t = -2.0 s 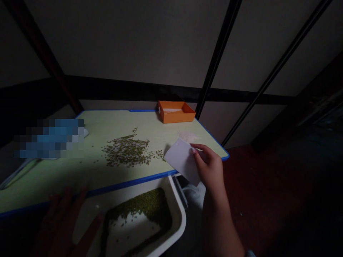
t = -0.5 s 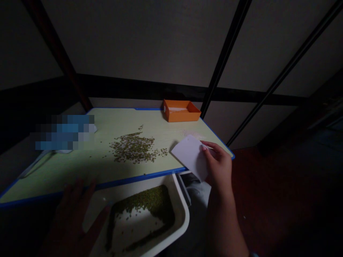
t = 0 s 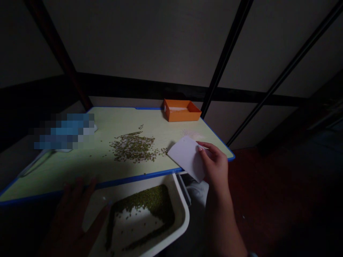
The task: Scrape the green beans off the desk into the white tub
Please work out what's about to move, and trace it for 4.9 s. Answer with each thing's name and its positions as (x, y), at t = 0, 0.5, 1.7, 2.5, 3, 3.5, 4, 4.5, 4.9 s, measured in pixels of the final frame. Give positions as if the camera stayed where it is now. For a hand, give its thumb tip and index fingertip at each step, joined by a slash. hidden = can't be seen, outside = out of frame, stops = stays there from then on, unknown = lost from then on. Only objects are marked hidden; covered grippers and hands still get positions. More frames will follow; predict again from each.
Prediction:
white plastic scraper: (188, 157) (166, 168) (179, 151) (194, 150) (191, 151) (186, 153) (190, 156) (188, 157) (187, 157)
right hand: (198, 148)/(195, 145) (179, 157)/(174, 152) (190, 141)/(187, 139) (206, 142)/(204, 141) (201, 142)/(199, 141) (198, 144)/(195, 142) (201, 145)/(198, 144) (199, 145)/(196, 144) (197, 146)/(194, 145)

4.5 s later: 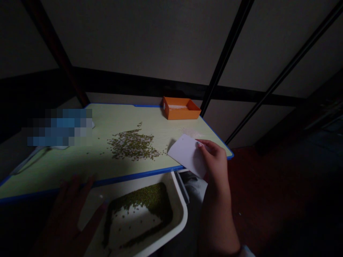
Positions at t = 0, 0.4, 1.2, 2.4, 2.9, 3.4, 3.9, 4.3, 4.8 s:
white plastic scraper: (188, 155) (186, 155) (185, 154) (184, 153) (182, 154) (189, 152) (195, 149) (199, 143) (183, 144)
right hand: (199, 143)/(196, 143) (196, 144)/(193, 143) (195, 143)/(193, 142) (195, 143)/(192, 142) (192, 143)/(189, 142) (199, 142)/(197, 141) (208, 141)/(206, 139) (210, 136)/(208, 134) (192, 135)/(189, 132)

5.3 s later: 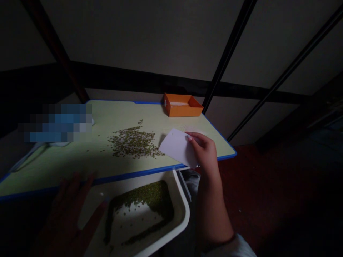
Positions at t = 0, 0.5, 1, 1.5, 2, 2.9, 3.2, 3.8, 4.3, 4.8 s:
white plastic scraper: (179, 147) (188, 151) (184, 154) (181, 155) (179, 156) (185, 153) (178, 155) (182, 155) (172, 155) (185, 154)
right hand: (188, 137)/(185, 135) (197, 140)/(195, 138) (195, 142)/(192, 140) (191, 143)/(188, 142) (189, 144)/(186, 143) (196, 142)/(194, 141) (188, 144)/(185, 143) (194, 144)/(192, 142) (182, 144)/(178, 143) (197, 144)/(194, 141)

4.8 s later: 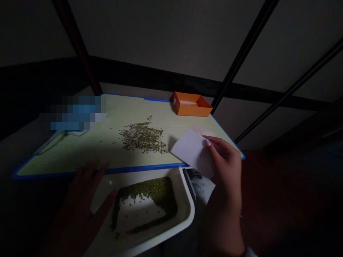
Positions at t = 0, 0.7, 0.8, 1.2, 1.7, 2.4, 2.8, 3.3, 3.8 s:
white plastic scraper: (193, 153) (175, 166) (178, 165) (207, 146) (197, 144) (191, 146) (201, 152) (196, 153) (190, 154)
right hand: (206, 143)/(203, 140) (188, 175)/(184, 182) (190, 174)/(185, 180) (218, 151)/(217, 154) (205, 148)/(202, 149) (201, 150)/(197, 153) (211, 155)/(209, 157) (207, 157)/(206, 161) (201, 158)/(201, 161)

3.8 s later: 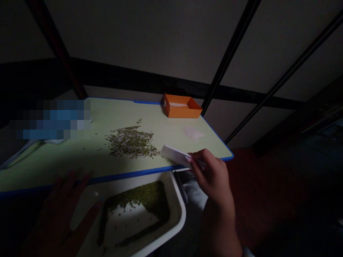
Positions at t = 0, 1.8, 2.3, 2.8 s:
white plastic scraper: (180, 157) (180, 153) (192, 147) (187, 137)
right hand: (190, 160)/(190, 164) (189, 162)/(187, 165) (197, 153)/(195, 156) (191, 140)/(189, 142)

